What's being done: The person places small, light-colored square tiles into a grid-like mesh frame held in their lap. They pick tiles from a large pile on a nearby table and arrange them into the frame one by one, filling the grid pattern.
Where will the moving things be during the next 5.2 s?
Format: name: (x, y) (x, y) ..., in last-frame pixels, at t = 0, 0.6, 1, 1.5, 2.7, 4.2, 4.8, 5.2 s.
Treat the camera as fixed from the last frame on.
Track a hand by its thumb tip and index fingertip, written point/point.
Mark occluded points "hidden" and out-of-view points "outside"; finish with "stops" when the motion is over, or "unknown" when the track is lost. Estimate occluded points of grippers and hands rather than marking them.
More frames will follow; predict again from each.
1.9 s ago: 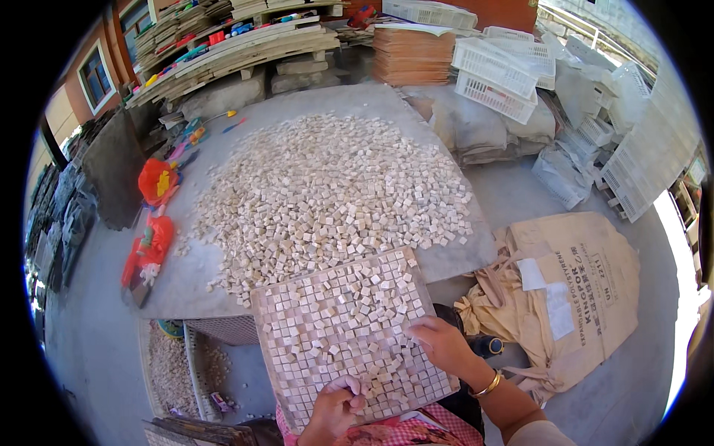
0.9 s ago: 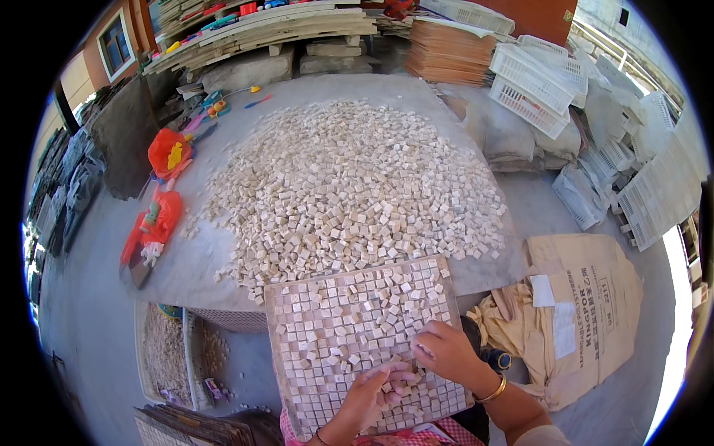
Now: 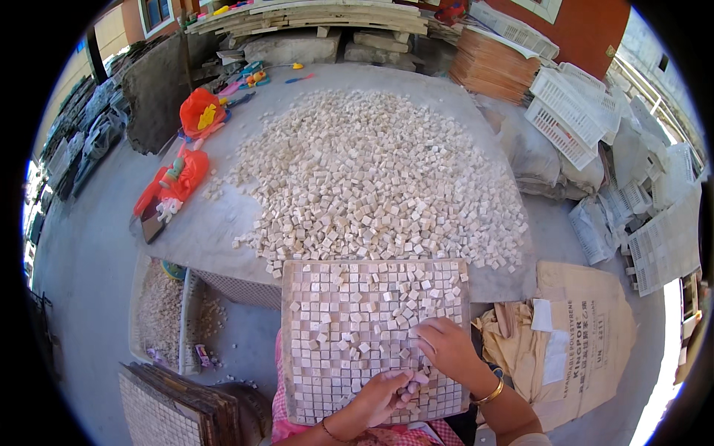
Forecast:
handful of small stone tiles: (411, 386) (377, 353) (399, 380) (401, 400) (397, 374) (409, 333) (409, 325) (402, 331)
left hand: (407, 373)/(423, 379) (381, 356)/(391, 342) (402, 377)/(408, 386) (399, 389)/(408, 397) (405, 372)/(408, 377) (418, 323)/(418, 324) (413, 329)/(410, 318) (415, 331)/(409, 328)
right hand: (419, 346)/(419, 334) (427, 342)/(420, 335) (410, 378)/(405, 371) (435, 326)/(433, 315) (422, 374)/(422, 357) (443, 334)/(444, 317) (441, 336)/(445, 326) (442, 335)/(446, 328)

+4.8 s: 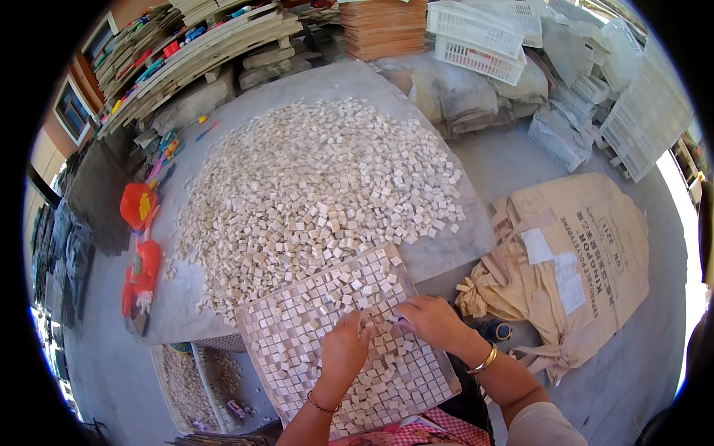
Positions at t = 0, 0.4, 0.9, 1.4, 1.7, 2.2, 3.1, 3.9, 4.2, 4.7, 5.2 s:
handful of small stone tiles: (364, 327) (357, 336) (383, 374) (383, 368) (372, 366) (377, 391) (373, 369) (368, 370) (360, 368) (373, 373) (372, 376)
left hand: (370, 330)/(361, 320) (369, 332)/(366, 329) (375, 356)/(389, 364) (377, 351)/(391, 357) (361, 348)/(375, 346) (381, 378)/(397, 380) (363, 355)/(378, 349) (363, 367)/(374, 343) (354, 368)/(367, 338) (368, 370)/(385, 341) (366, 368)/(383, 350)
right hand: (403, 326)/(402, 314) (400, 326)/(402, 318) (387, 319)/(391, 318) (389, 314)/(390, 310) (382, 349)/(378, 338) (380, 358)/(373, 347) (359, 342)/(359, 337) (354, 324)/(353, 313) (356, 345)/(352, 334) (363, 334)/(358, 322) (335, 312)/(332, 300)

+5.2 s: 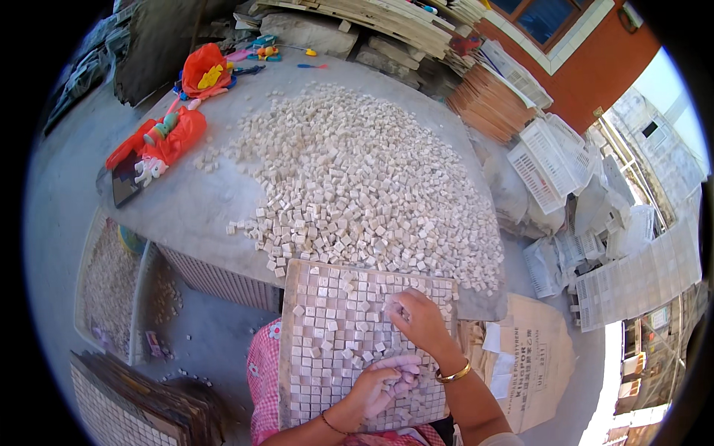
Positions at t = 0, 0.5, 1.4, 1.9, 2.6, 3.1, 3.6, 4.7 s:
handful of small stone tiles: (398, 380) (393, 378) (390, 376) (390, 372) (385, 370) (375, 378) (353, 373) (342, 354)
left hand: (399, 372)/(416, 360) (395, 365)/(411, 360) (395, 363)/(410, 358) (390, 356)/(407, 354) (385, 353)/(395, 357) (377, 358)/(389, 361) (353, 353)/(363, 354) (375, 363)/(366, 352)
right hand: (391, 312)/(393, 301) (384, 314)/(383, 307) (380, 313)/(379, 302) (382, 318)/(381, 311) (384, 317)/(379, 307) (383, 313)/(378, 309) (368, 309)/(369, 306) (374, 294)/(376, 288)

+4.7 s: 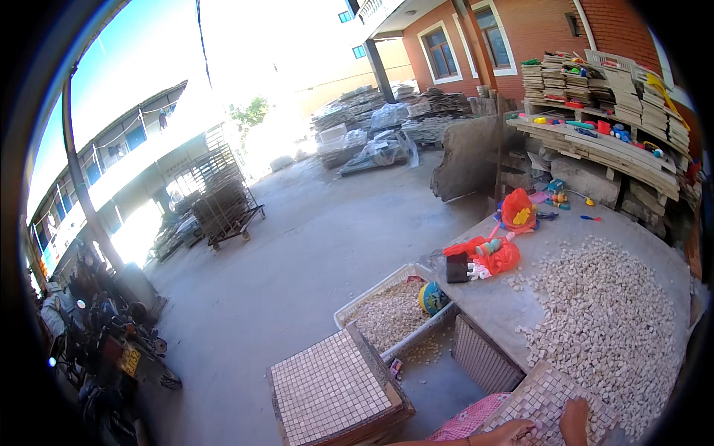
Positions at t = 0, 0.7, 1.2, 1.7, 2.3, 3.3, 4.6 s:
left hand: outside/(533, 442) (418, 318)/(422, 321) (548, 420)/(565, 390) (555, 435)/(567, 426) (559, 432)/(564, 431) (566, 434)/(574, 428) (569, 435)/(571, 434)
right hand: (565, 413)/(569, 409) outside outside/(588, 434) outside/(565, 441) outside (575, 439)/(579, 436) (577, 434)/(584, 427)

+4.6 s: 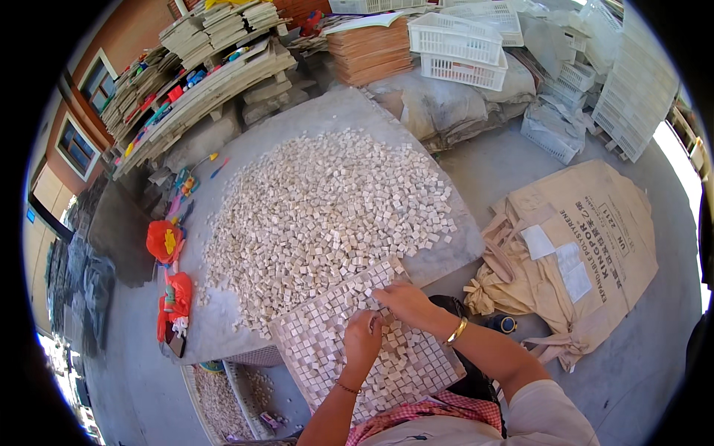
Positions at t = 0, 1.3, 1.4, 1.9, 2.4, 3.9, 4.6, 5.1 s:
small bunch of pale square tiles: hidden (371, 280) (374, 278) (373, 291) (371, 306) (367, 338) (386, 345) (396, 350)
left hand: (378, 320)/(377, 318) (381, 278)/(381, 276) (384, 277)/(384, 275) (384, 280)/(385, 272) (373, 296)/(375, 292) (370, 331)/(372, 325) (374, 333)/(387, 331) (371, 331)/(408, 325)
right hand: (386, 307)/(381, 297) (404, 304)/(403, 296) (417, 288)/(415, 283) (399, 272)/(396, 262) (403, 270)/(402, 270) (402, 294)/(405, 290) (394, 304)/(394, 302) (408, 300)/(404, 290)

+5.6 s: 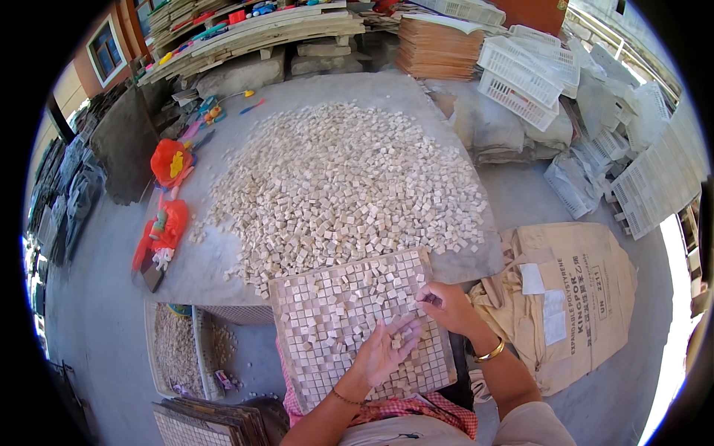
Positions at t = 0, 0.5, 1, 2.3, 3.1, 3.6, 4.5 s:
small bunch of pale square tiles: (399, 339) (400, 339) (398, 340) (386, 340) (391, 345) (385, 344) (384, 350)
small pale square tile: hidden (419, 341) (424, 332) (423, 306) hidden hidden hidden
left hand: (380, 318)/(412, 319) (378, 316)/(412, 316) (378, 322)/(407, 320) (362, 319)/(396, 318) (397, 339)/(399, 337) (389, 336)/(394, 334) (386, 342)/(392, 340)
right hand: (420, 307)/(419, 298) (421, 347)/(420, 334) (431, 335)/(420, 330) (423, 311)/(421, 301) (410, 334)/(408, 337) (420, 297)/(420, 292) (423, 272)/(427, 271)

